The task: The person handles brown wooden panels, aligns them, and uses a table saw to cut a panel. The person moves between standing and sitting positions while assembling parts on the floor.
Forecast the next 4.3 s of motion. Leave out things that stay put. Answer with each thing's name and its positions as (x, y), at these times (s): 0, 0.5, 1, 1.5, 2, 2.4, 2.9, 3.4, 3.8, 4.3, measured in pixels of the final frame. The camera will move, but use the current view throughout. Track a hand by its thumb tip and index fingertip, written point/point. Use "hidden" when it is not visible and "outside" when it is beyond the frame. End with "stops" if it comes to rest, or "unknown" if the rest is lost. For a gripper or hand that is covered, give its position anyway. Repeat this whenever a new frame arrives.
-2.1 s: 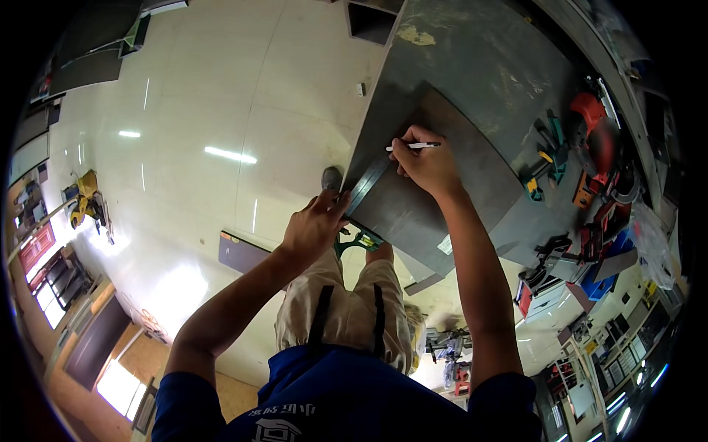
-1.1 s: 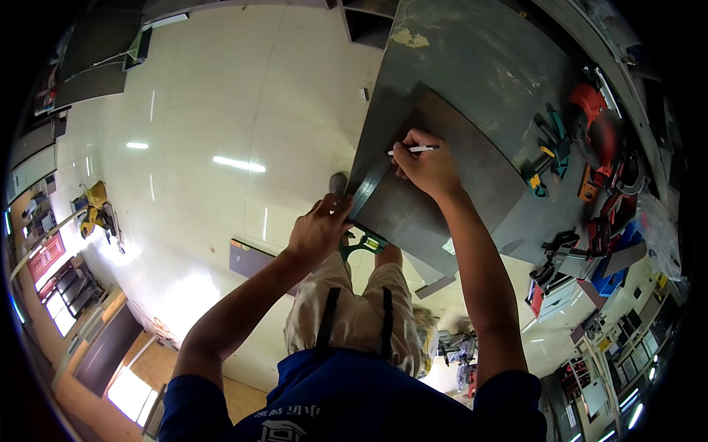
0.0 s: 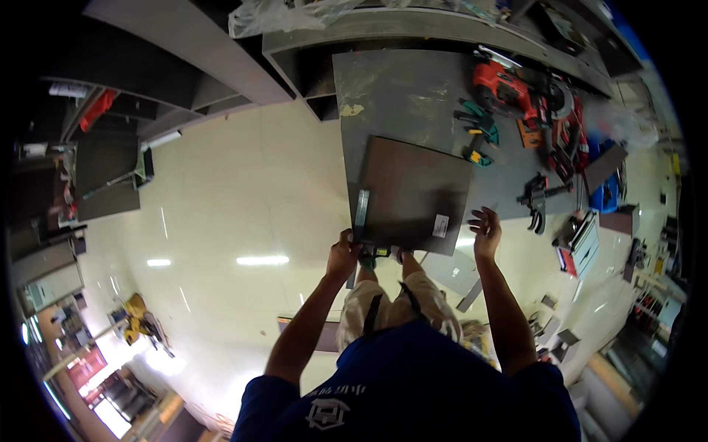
combination square with green head: (361, 232) (287, 228) (306, 240) (312, 248) (321, 241) (321, 246) (324, 215) (311, 227) (305, 184) (391, 274)
white marking pen: (482, 222) (436, 244) (440, 242) hidden hidden hidden hidden hidden hidden hidden
left hand: (358, 245)/(353, 233) (276, 223)/(287, 229) (300, 235)/(309, 234) (305, 244)/(312, 246) (315, 232)/(324, 241) (315, 234)/(328, 242) (316, 204)/(323, 211) (306, 216)/(312, 223) (306, 153)/(317, 167) (392, 254)/(379, 259)
right hand: (484, 214)/(483, 206) (443, 232)/(436, 229) (450, 231)/(445, 230) (444, 228)/(440, 229) (453, 233)/(442, 235) (460, 230)/(445, 232) (453, 242)/(442, 239) (443, 243)/(433, 240) (461, 273)/(454, 271) (444, 275)/(434, 269)

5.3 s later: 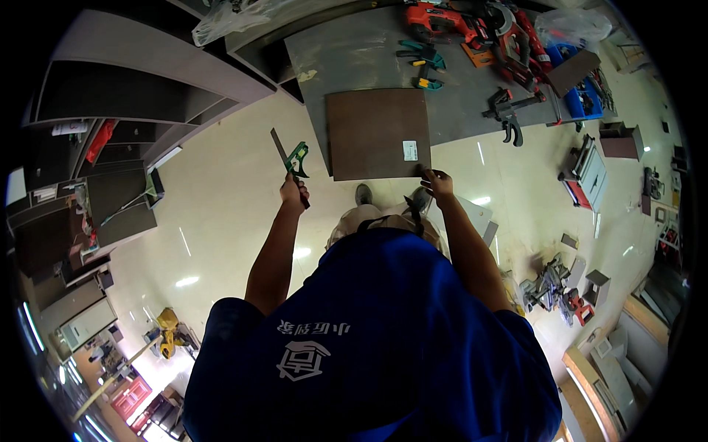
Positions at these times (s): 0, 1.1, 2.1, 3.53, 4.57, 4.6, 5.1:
brown wooden panel with white label: (378, 134) (431, 167) (578, 211) (597, 169) (621, 218) (623, 220) (632, 225)
combination square with green head: (292, 164) (324, 133) (483, 137) hidden hidden hidden hidden
white marking pen: hidden hidden (546, 287) (611, 296) (658, 183) (658, 182) (642, 155)
left hand: (289, 172)/(296, 179) (323, 142)/(320, 151) (532, 187)/(533, 177) (609, 169)/(602, 165) (630, 220)/(628, 223) (631, 224)/(630, 227) (637, 223)/(633, 229)
right hand: (426, 168)/(426, 171) (463, 213)/(457, 220) (564, 274)/(561, 264) (622, 295)/(620, 292) (657, 186)/(656, 185) (657, 180)/(656, 178) (642, 158)/(641, 158)

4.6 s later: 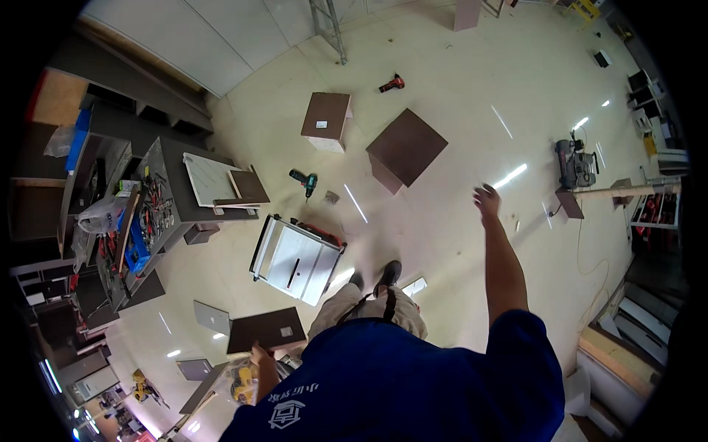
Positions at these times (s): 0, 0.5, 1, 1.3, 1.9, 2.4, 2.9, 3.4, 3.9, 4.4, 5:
brown wooden panel with white label: (265, 329) (293, 334) (294, 317) (312, 313) (331, 300) (332, 278) (303, 249) (305, 239) (301, 247) (298, 266) (291, 280)
white marking pen: (480, 192) (408, 166) (410, 168) (412, 170) (399, 148) hidden hidden hidden (404, 150) stops
small brown and white box stool: (326, 120) (326, 120) (326, 120) (326, 120) (326, 120) (326, 120) (326, 120) (332, 127) (322, 143) (320, 153) (316, 164)
left hand: (255, 340)/(258, 342) (287, 336)/(292, 342) (296, 334)/(286, 351) (318, 330)/(315, 338) (348, 310)/(351, 321) (338, 283)/(343, 286) (310, 244)/(317, 243) (309, 229)/(319, 229) (308, 241)/(310, 242) (308, 266)/(311, 267) (302, 272)/(308, 278)
right hand: (479, 188)/(480, 183) (406, 172)/(411, 172) (408, 168)/(413, 168) (409, 163)/(416, 161) (390, 139)/(394, 141) (322, 107)/(325, 108) (255, 127)/(255, 128) (325, 118)/(316, 129) (312, 137)/(308, 149) (312, 143)/(314, 156) (311, 158)/(312, 158)

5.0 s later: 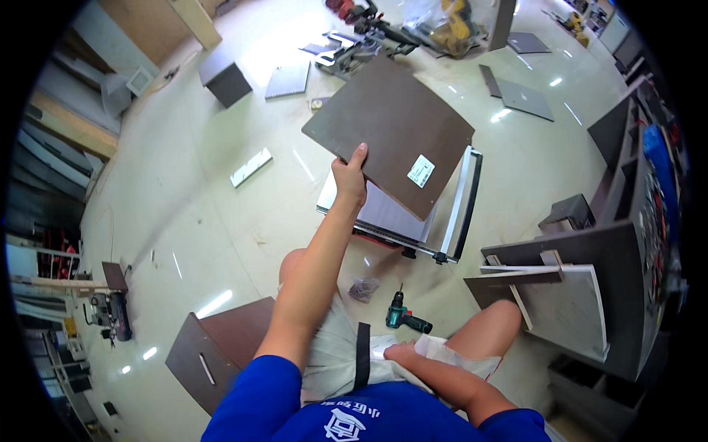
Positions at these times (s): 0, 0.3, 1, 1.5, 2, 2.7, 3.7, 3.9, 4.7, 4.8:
brown wooden panel with white label: (391, 130) (400, 144) (392, 238) (390, 233) (392, 239) (378, 237) (394, 284) (380, 296) (393, 242) (391, 248)
left hand: (365, 147)/(359, 141) (365, 171)/(374, 161) (375, 254)/(376, 247) (371, 257)/(374, 255) (371, 266)/(373, 263) (363, 267)/(358, 258) (266, 281)/(279, 263) (292, 271)/(298, 259) (344, 205)/(352, 215) (343, 212)/(351, 222)
right hand: (392, 357)/(393, 355) (388, 322)/(387, 316) (513, 343)/(510, 337) (530, 297)/(528, 290) (427, 275)/(433, 275) (420, 273)/(425, 267) (463, 313)/(460, 293) (452, 315)/(450, 293) (447, 240)/(439, 242) (442, 243)/(435, 247)

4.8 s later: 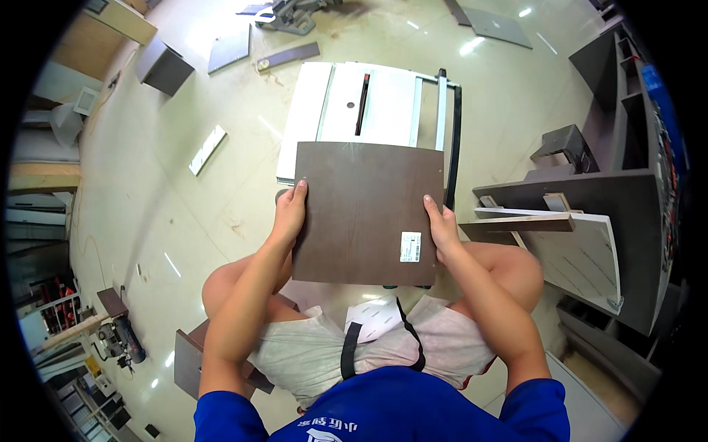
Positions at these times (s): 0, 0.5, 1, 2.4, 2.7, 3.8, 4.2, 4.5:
brown wooden panel with white label: (367, 212) (368, 218) (350, 215) (360, 212) (355, 214) (376, 162) (372, 172) (381, 202)
left hand: (302, 182)/(315, 190) (303, 186)/(312, 193) (241, 196)/(273, 149) (292, 207)/(304, 189) (289, 209)/(299, 192) (271, 206)/(271, 148) (273, 230)/(270, 169) (287, 202)/(286, 179)
right hand: (427, 197)/(419, 201) (420, 208)/(419, 205) (436, 232)/(434, 228) (432, 201)/(433, 179) (423, 212)/(424, 188) (458, 179)/(433, 169) (458, 188)/(444, 174) (483, 218)/(471, 200)

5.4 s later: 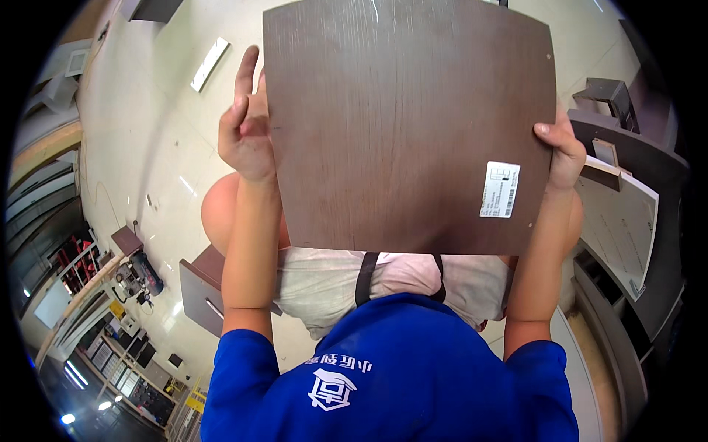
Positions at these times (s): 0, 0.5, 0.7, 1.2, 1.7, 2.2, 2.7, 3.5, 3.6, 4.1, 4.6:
brown wooden panel with white label: (407, 124) (398, 130) (395, 127) (389, 105) (394, 106) (392, 108) (387, 118) (390, 113) stops
left hand: (239, 100)/(256, 55) (251, 87)/(265, 50) (248, 90)/(267, 49) (239, 100)/(250, 53) (242, 105)/(261, 63) (236, 107)/(267, 71) (264, 88)/(279, 65) (273, 82)/(293, 70) (271, 80)/(294, 67) (256, 85)/(289, 69) (257, 76)/(286, 69)
right hand: (544, 126)/(519, 75) (516, 107)/(500, 72) (521, 109)/(511, 72) (523, 114)/(517, 76) (524, 127)/(517, 82) (509, 122)/(503, 83) (483, 105)/(473, 81) (478, 107)/(478, 81) (481, 108)/(481, 80) (491, 115)/(489, 87) (502, 105)/(488, 80)

